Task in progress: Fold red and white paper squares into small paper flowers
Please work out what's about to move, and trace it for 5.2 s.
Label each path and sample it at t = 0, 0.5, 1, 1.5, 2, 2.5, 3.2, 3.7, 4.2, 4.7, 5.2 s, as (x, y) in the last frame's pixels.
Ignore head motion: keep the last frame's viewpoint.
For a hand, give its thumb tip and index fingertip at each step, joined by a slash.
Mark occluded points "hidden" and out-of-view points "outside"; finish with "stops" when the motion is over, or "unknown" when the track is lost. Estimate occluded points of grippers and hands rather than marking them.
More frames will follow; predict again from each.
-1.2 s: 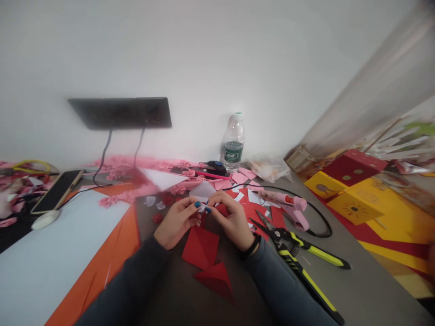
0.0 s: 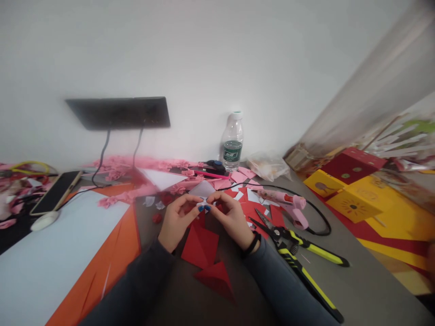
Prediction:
small folded white paper flower: (204, 206) (204, 205) (205, 204) (203, 205) (206, 215) (203, 206) (203, 208) (205, 207) (203, 206) (202, 210) (204, 210)
left hand: (203, 205)/(202, 202) (201, 206)/(197, 202) (201, 207)/(194, 200) (205, 207)/(202, 204) (207, 212)/(200, 208) (206, 208)/(201, 212) (201, 204)/(204, 203) (203, 205)/(203, 206) (202, 206)/(203, 205) (201, 206)/(199, 212) (204, 206)/(204, 209)
right hand: (206, 204)/(207, 204) (208, 204)/(211, 202) (208, 203)/(209, 199) (207, 206)/(208, 206) (206, 216)/(205, 208) (208, 201)/(209, 204) (213, 210)/(210, 211) (207, 206)/(210, 203) (206, 205)/(207, 215) (203, 210)/(207, 221) (203, 206)/(208, 219)

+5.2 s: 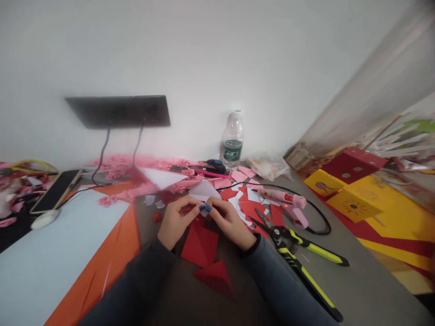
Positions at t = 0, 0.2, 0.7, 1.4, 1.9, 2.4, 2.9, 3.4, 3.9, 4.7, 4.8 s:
left hand: (204, 205)/(205, 208) (201, 204)/(200, 198) (204, 210)/(208, 212) (205, 208)/(197, 205) (203, 204)/(202, 206) (205, 210)/(204, 211) (205, 211)/(204, 210) (204, 210)/(198, 206) (206, 210)/(196, 207) (212, 216)/(207, 219) (212, 215)/(209, 217)
right hand: (204, 205)/(208, 218) (205, 204)/(209, 217) (208, 203)/(213, 217) (207, 203)/(210, 216) (207, 202)/(210, 213) (206, 203)/(209, 215) (207, 201)/(207, 207) (206, 203)/(207, 209) (212, 196)/(210, 210) (203, 207)/(205, 212) (204, 206)/(206, 211)

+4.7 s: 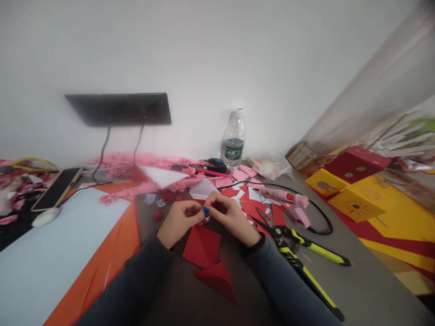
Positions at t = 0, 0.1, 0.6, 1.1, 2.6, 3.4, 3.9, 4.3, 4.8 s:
small folded white paper flower: (207, 213) (207, 213) (206, 212) (205, 207) (207, 204) (207, 204) (206, 204) stops
left hand: (213, 215)/(208, 218) (213, 214)/(209, 216) (208, 211)/(209, 213) (201, 207)/(203, 210) (202, 206)/(208, 206) (203, 206)/(207, 204) (199, 207)/(205, 206) (202, 204)/(203, 199) (197, 203)/(206, 201)

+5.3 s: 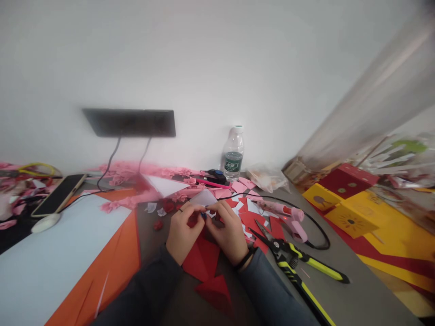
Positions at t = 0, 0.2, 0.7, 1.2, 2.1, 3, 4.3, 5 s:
small folded white paper flower: (206, 213) (205, 212) (205, 215) (204, 215) (206, 217) (206, 223) (206, 215) (204, 216)
left hand: (198, 215)/(205, 213) (198, 216)/(204, 210) (198, 215)/(203, 217) (199, 216)/(202, 213) (199, 217)/(204, 214) (202, 223)/(206, 219) (202, 215)/(201, 215) (202, 215)/(198, 211)
right hand: (209, 214)/(205, 213) (210, 215)/(208, 220) (209, 216)/(208, 220) (207, 217)/(208, 218) (206, 217)/(209, 218) (204, 223)/(208, 224) (208, 213)/(210, 213) (205, 214)/(210, 213)

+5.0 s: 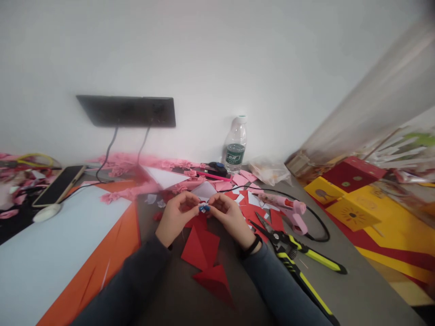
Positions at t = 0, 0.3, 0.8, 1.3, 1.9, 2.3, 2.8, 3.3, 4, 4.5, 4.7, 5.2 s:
left hand: (201, 207)/(198, 203) (201, 207)/(196, 204) (201, 208)/(195, 203) (201, 208)/(195, 204) (203, 206)/(201, 204) (201, 207)/(201, 207) (201, 207)/(200, 207) (202, 208)/(199, 206) (204, 207)/(199, 207) (206, 208)/(202, 203) (205, 208)/(199, 202) (203, 207)/(207, 204)

